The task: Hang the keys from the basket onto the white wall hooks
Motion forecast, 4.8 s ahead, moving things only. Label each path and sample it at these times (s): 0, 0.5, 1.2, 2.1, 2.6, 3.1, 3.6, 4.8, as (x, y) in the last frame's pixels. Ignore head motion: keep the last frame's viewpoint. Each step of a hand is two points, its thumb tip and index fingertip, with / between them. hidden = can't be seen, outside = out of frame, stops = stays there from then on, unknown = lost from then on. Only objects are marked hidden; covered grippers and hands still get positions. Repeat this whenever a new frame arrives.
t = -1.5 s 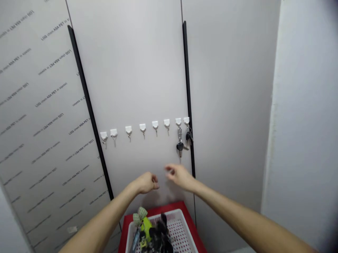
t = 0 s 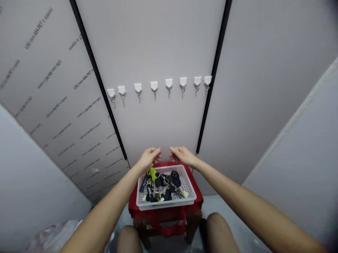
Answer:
keychain with green tag and black strap: (152, 176) (152, 176) (152, 173) (145, 156) (151, 164) (129, 150) (118, 134) (119, 135)
left hand: (161, 149)/(161, 156) (149, 125)/(154, 145) (148, 163)/(148, 161) (137, 145)/(134, 142) (147, 143)/(151, 141) (128, 129)/(132, 129) (111, 108)/(114, 115) (113, 101)/(116, 101)
right hand: (170, 148)/(172, 158) (169, 123)/(169, 142) (157, 172)/(157, 176) (159, 163)/(160, 160) (144, 136)/(142, 133) (122, 119)/(126, 121) (106, 101)/(112, 105) (141, 143)/(137, 139)

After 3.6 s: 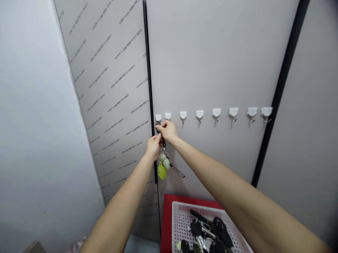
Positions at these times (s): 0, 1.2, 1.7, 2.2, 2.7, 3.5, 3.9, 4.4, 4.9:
black keys on silver clip: hidden hidden (199, 224) (197, 210) (187, 197) (171, 139) (170, 139) stops
black fob with braided strap: (215, 226) (215, 226) (215, 226) (215, 226) (215, 226) (215, 226) (215, 226) (210, 226) (204, 211)
left hand: (163, 133)/(163, 139) (161, 126)/(162, 125) (182, 195)/(183, 188) (204, 214)/(200, 204) (191, 198)/(189, 193) (172, 127)/(175, 131) (170, 129)/(173, 133) (192, 200)/(195, 193) (200, 209)/(203, 205)
right hand: (157, 126)/(162, 129) (184, 172)/(178, 166) (202, 215)/(199, 217) (196, 199)/(198, 204) (196, 199)/(192, 195) (175, 135)/(171, 131) (176, 136)/(169, 130) (209, 218)/(205, 219) (207, 213)/(204, 215)

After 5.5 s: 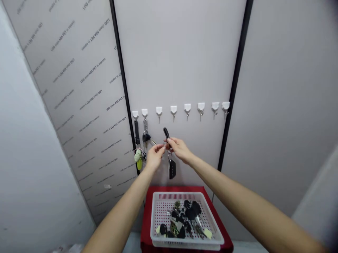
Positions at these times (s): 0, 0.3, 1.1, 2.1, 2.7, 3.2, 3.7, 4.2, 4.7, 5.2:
black fob with braided strap: (170, 155) (162, 138) (163, 141) stops
bunch of brass keys on rings: (177, 207) (177, 207) (177, 207) (182, 209) (179, 190) (179, 165) (173, 128) (174, 132) stops
black-headed keys with black loop: hidden hidden hidden hidden hidden hidden hidden hidden (181, 214) (182, 204)
left hand: (166, 147)/(165, 146) (164, 142)/(165, 141) (162, 164)/(162, 158) (170, 228)/(175, 223) (177, 185)/(178, 188) (177, 150)/(178, 151) (170, 128)/(172, 122) (174, 178)/(176, 171) (176, 218)/(177, 213) (184, 208)/(184, 206)
right hand: (168, 139)/(164, 143) (161, 126)/(158, 129) (167, 151)/(164, 149) (186, 201)/(187, 205) (186, 180)/(184, 182) (179, 152)/(181, 154) (176, 116)/(176, 118) (183, 161)/(179, 160) (189, 212)/(183, 209) (186, 196)/(190, 204)

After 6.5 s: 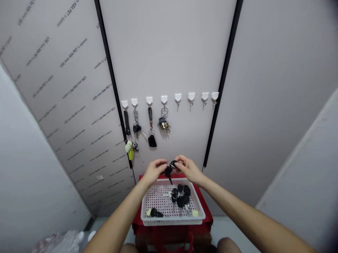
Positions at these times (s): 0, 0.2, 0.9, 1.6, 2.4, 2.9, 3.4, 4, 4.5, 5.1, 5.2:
black-headed keys with black loop: (170, 170) (173, 170) (174, 170) (178, 127) (178, 114) stops
small bunch of black-headed keys: (175, 195) (175, 195) (175, 195) (175, 195) (175, 195) (174, 196) (171, 185) (184, 159) (193, 142) (191, 119) (192, 117)
left hand: (167, 165)/(168, 164) (172, 169)/(172, 167) (170, 166)/(170, 168) (178, 127)/(176, 122) (172, 176)/(173, 170) (172, 200)/(171, 195) (170, 177)/(167, 178) (180, 149)/(179, 148) (191, 132)/(191, 130) (188, 135)/(191, 130) (185, 151)/(186, 146)
right hand: (174, 164)/(175, 164) (174, 163)/(175, 164) (175, 163)/(175, 164) (182, 120)/(182, 123) (182, 166)/(178, 166) (180, 198)/(173, 194) (172, 190)/(168, 190) (183, 150)/(182, 153) (195, 130)/(193, 129) (196, 107)/(194, 106) (197, 121)/(195, 116)

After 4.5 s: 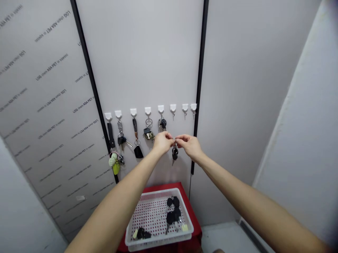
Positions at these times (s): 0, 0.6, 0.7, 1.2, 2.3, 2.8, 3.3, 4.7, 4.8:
small bunch of black-headed keys: (175, 152) (174, 128) stops
black-headed keys on ring: (174, 202) (174, 202) (174, 202) (170, 205) (170, 172) (184, 122) stops
bunch of large black-headed keys: (173, 217) (173, 217) (173, 217) (173, 217) (173, 217) (173, 217) (173, 217) (194, 121) (195, 119)
left hand: (174, 142)/(173, 140) (171, 145)/(173, 139) (169, 161)/(171, 156) (169, 215)/(168, 206) (168, 175)/(170, 172) (180, 137)/(179, 128) (170, 178)/(172, 172) (190, 146)/(190, 141) (188, 148)/(188, 143)
right hand: (176, 140)/(175, 139) (177, 118)/(175, 116) (178, 131)/(177, 126) (172, 201)/(173, 203) (173, 167)/(172, 165) (187, 115)/(188, 114) (187, 140)/(184, 136) (197, 115)/(196, 116) (198, 113)/(197, 114)

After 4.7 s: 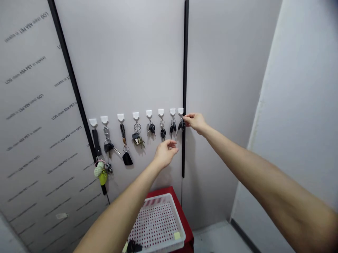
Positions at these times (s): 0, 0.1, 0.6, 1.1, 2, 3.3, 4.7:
keychain with green tag and black strap: (100, 164) (100, 164) (100, 164) (100, 164) (96, 162) (138, 223) (135, 217)
black keys on silver clip: (108, 145) (108, 145) (108, 145) (108, 145) (98, 130) (140, 200) hidden
black fob with braided strap: (126, 148) (126, 148) (126, 148) (126, 148) (122, 126) (147, 206) (159, 219)
bunch of brass keys on rings: (138, 138) (138, 138) (138, 138) (138, 138) (138, 138) (138, 138) (140, 121)
black-headed keys with black loop: (151, 128) (151, 128) (151, 128) (151, 128) (151, 128) (151, 128) (144, 140)
left hand: (177, 150)/(177, 145) (176, 152)/(176, 147) (148, 167)/(146, 158) (128, 156)/(109, 133) (98, 137)/(97, 137) (141, 212)/(143, 202) (133, 108)/(135, 108)
right hand: (183, 119)/(183, 120) (184, 118)/(184, 118) (172, 147)/(171, 141) (129, 160)/(139, 130) (117, 124)/(117, 128) (146, 197)/(142, 202) (146, 134)/(142, 133)

